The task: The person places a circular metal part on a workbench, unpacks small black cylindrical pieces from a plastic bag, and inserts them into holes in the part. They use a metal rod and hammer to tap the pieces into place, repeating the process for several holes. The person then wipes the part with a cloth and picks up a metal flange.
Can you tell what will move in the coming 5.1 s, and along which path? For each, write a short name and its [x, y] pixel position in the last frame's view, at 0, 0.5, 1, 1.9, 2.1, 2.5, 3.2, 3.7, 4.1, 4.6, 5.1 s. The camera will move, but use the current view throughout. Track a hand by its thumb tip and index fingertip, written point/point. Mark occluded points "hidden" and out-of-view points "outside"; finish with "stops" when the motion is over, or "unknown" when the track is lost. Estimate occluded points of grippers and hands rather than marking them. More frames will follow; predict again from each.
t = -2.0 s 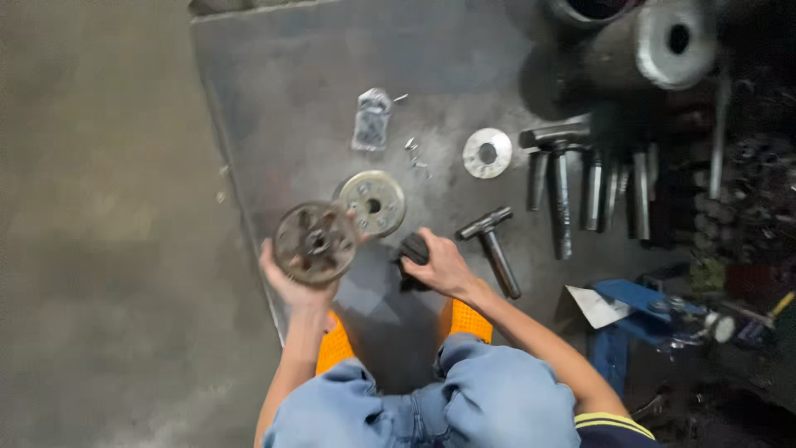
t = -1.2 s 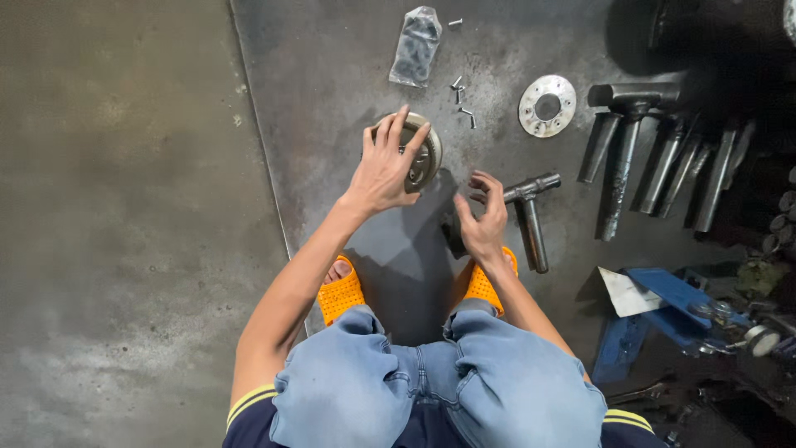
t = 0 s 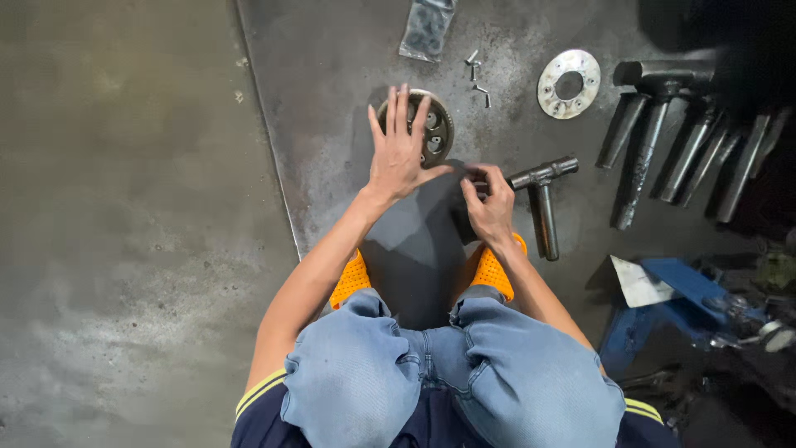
dark round gear with holes: [418, 128] [413, 133] [413, 129] [407, 101] stops
dark rag: [465, 221] [465, 221] [465, 221] [465, 221] [491, 214] [560, 193] [583, 198] stops
small clear plastic bag: [427, 27] [427, 27] [427, 27] [429, 114] [426, 218] [379, 219] [386, 216] [401, 204] [404, 203] [417, 211] [412, 232]
metal pliers: hidden hidden hidden hidden hidden hidden hidden outside [470, 201] [440, 182] [425, 174]
left hand: [450, 173]/[430, 101] [412, 182]/[373, 121] [404, 173]/[371, 119] [421, 177]/[379, 123] [448, 211]/[449, 189] [384, 203]/[385, 205] [394, 199]/[396, 198] [411, 199]/[407, 187] [414, 200]/[400, 192] [425, 203]/[414, 203] [414, 224]/[402, 227]
right hand: [464, 186]/[468, 174] [434, 177]/[445, 105] [431, 176]/[445, 103] [451, 109]/[462, 110] [464, 190]/[465, 198] [567, 199]/[594, 177] [737, 110]/[755, 107] outside [478, 228]/[490, 214] [438, 198]/[445, 189] [431, 195]/[438, 187]

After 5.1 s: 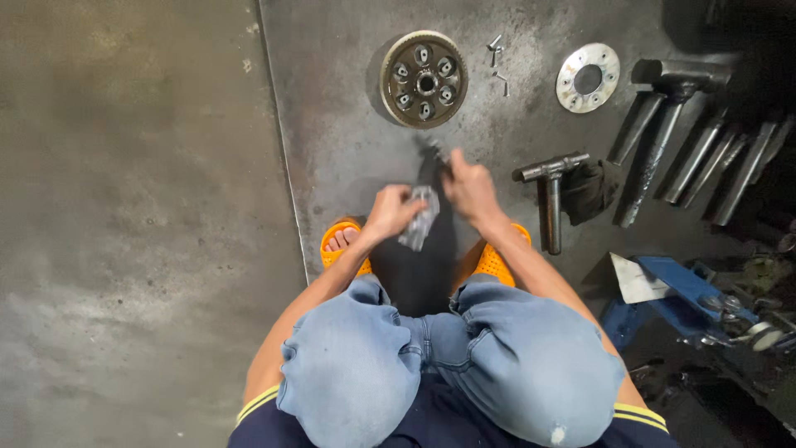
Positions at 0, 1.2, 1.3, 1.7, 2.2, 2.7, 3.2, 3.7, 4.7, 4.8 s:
small clear plastic bag: [419, 218] [407, 195] [406, 199] [402, 204] [428, 178] [424, 197] [427, 187] [437, 209] outside hidden
metal pliers: [440, 158] [494, 143] stops
left hand: [426, 208]/[413, 211] [405, 163]/[410, 182] [403, 166]/[410, 185] [399, 165]/[408, 181] [425, 184]/[419, 183] [424, 190]/[420, 209] [436, 224]/[429, 221] [436, 221]/[431, 214] [367, 197]/[368, 198] [359, 191]/[362, 190]
right hand: [445, 179]/[452, 172] [406, 209]/[409, 206] [401, 217]/[405, 213] [403, 235]/[410, 229] [451, 182]/[458, 182] [436, 212]/[435, 208] [447, 214]/[446, 215] [457, 221]/[462, 228] outside outside

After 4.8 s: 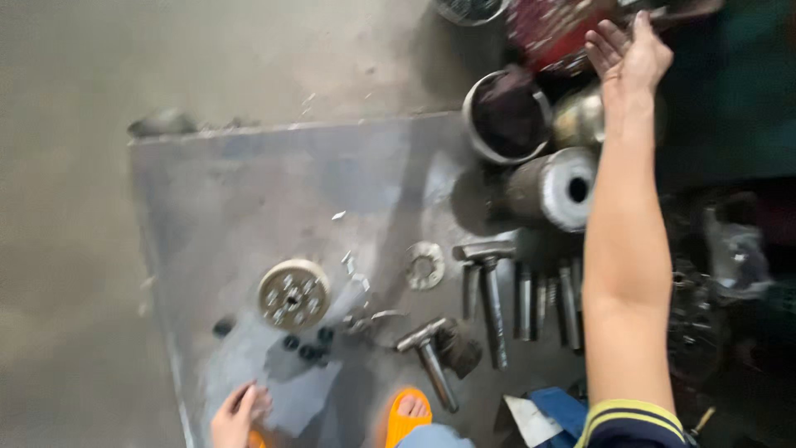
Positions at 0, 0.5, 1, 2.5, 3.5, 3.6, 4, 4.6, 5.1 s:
black rubber bushing: hidden hidden [316, 362] [309, 406] [304, 359] [313, 336] [312, 267] [282, 279] [282, 278]
left hand: [252, 394]/[256, 390] [227, 373]/[225, 371] [281, 388]/[275, 373] [304, 405]/[316, 402] [294, 369]/[290, 363] [280, 363]/[250, 330] [293, 337]/[257, 279] [295, 340]/[259, 279] [281, 290]/[279, 277]
right hand: [643, 15]/[624, 23] [357, 346]/[365, 348] [319, 375]/[325, 367] [305, 426]/[305, 401] [305, 374]/[302, 358] [312, 349]/[308, 333] [301, 278]/[309, 263] [296, 278]/[291, 263] [291, 280]/[286, 271]

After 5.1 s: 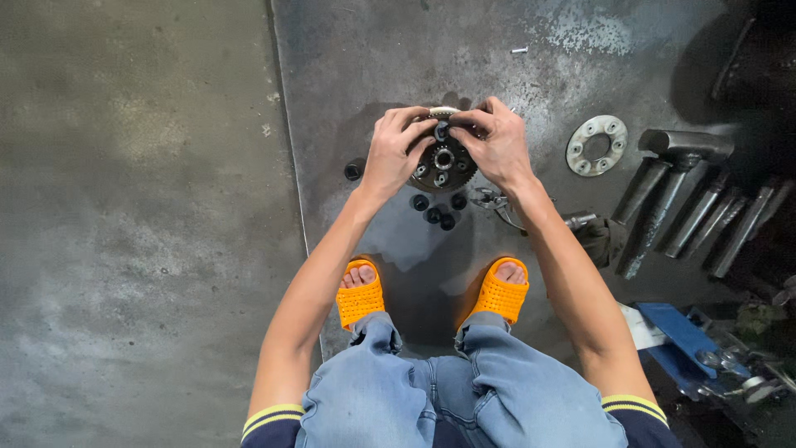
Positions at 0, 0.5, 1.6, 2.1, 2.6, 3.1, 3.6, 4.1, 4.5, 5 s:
steel punch rod: [694, 218] [694, 218] [694, 218] [704, 203] [514, 232] [414, 151] [448, 142] [451, 151] [450, 154] [448, 157]
small steel hammer: [576, 223] [576, 223] [576, 223] [576, 223] [576, 223] [559, 236] [594, 263] [560, 224] [548, 249] [495, 211]
left hand: [436, 145]/[440, 128] [441, 139]/[439, 128] [425, 157]/[430, 134] [426, 166]/[426, 147] [548, 271]/[544, 235] [448, 186]/[442, 163] [463, 162]/[465, 148] [455, 169]/[480, 152] [446, 168]/[470, 147] [449, 179]/[471, 154]
right hand: [453, 134]/[453, 123] [449, 133]/[455, 125] [637, 233]/[641, 228] [689, 224]/[705, 230] [608, 272]/[628, 250] [556, 275]/[574, 265] [559, 273]/[572, 295] [576, 292]/[581, 279] [559, 306]/[588, 264] [523, 255]/[529, 217]

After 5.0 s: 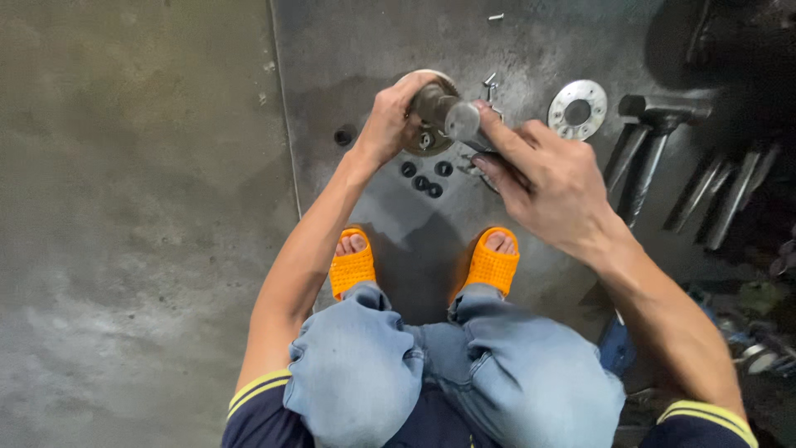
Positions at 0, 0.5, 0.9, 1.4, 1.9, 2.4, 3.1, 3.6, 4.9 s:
steel punch rod: [425, 102] [430, 100] [433, 99] [434, 99] [406, 32] [364, 43] [362, 62] [362, 62] [371, 49]
small steel hammer: [458, 122] [487, 130] [473, 114] [478, 119] [524, 105] outside [567, 6] stops
black rubber bushing: [342, 137] [342, 137] [342, 137] [342, 137] [342, 137] [360, 153] [386, 177] [423, 190] [428, 136]
left hand: [424, 117]/[443, 89] [432, 106]/[447, 87] [423, 113]/[448, 82] [424, 107]/[448, 84] [428, 70]/[418, 60] [363, 76]/[349, 46] [378, 181]/[386, 166] [423, 190]/[427, 186] [382, 95]/[358, 58]
right hand: [485, 163]/[484, 113] [501, 176]/[509, 160] [487, 156]/[493, 105] [484, 156]/[489, 120] [522, 151]/[533, 118] [562, 27]/outside [431, 181]/[428, 158] [427, 207]/[421, 188] [560, 58]/[566, 42]

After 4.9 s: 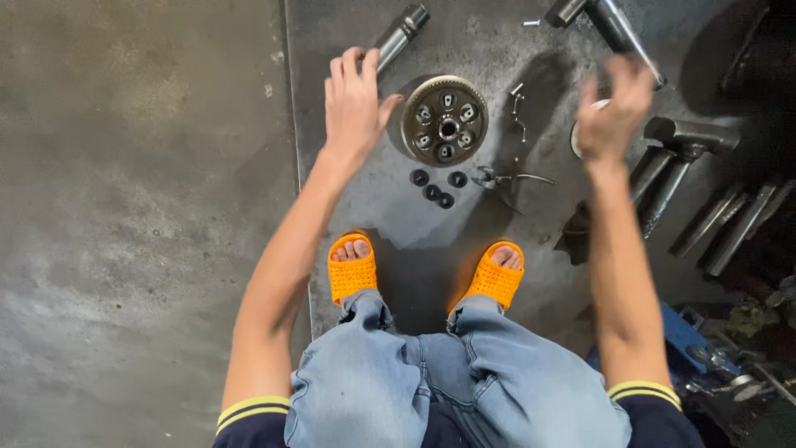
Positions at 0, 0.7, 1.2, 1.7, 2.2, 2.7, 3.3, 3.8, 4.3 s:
steel punch rod: [389, 50] [356, 142] [446, 170] [457, 176] [466, 177] [452, 182] [452, 177] [456, 175] [354, 138]
small steel hammer: [602, 15] [602, 15] [602, 15] [626, 51] [632, 79] [488, 230] [562, 297] [519, 230] [619, 31]
left hand: [398, 101]/[376, 61] [389, 164]/[378, 138] [446, 174]/[457, 150] [437, 187]/[466, 164] [446, 179]/[467, 162] [451, 184]/[470, 172] [445, 175]/[463, 162] [442, 178]/[467, 164] [362, 153]/[355, 160]
right hand: [594, 82]/[604, 67] [439, 164]/[456, 151] [468, 166]/[480, 143] [603, 61]/[644, 36] [598, 114]/[623, 117] [508, 258]/[502, 235] [555, 317]/[567, 280] [525, 254]/[529, 232] [621, 58]/[643, 20]

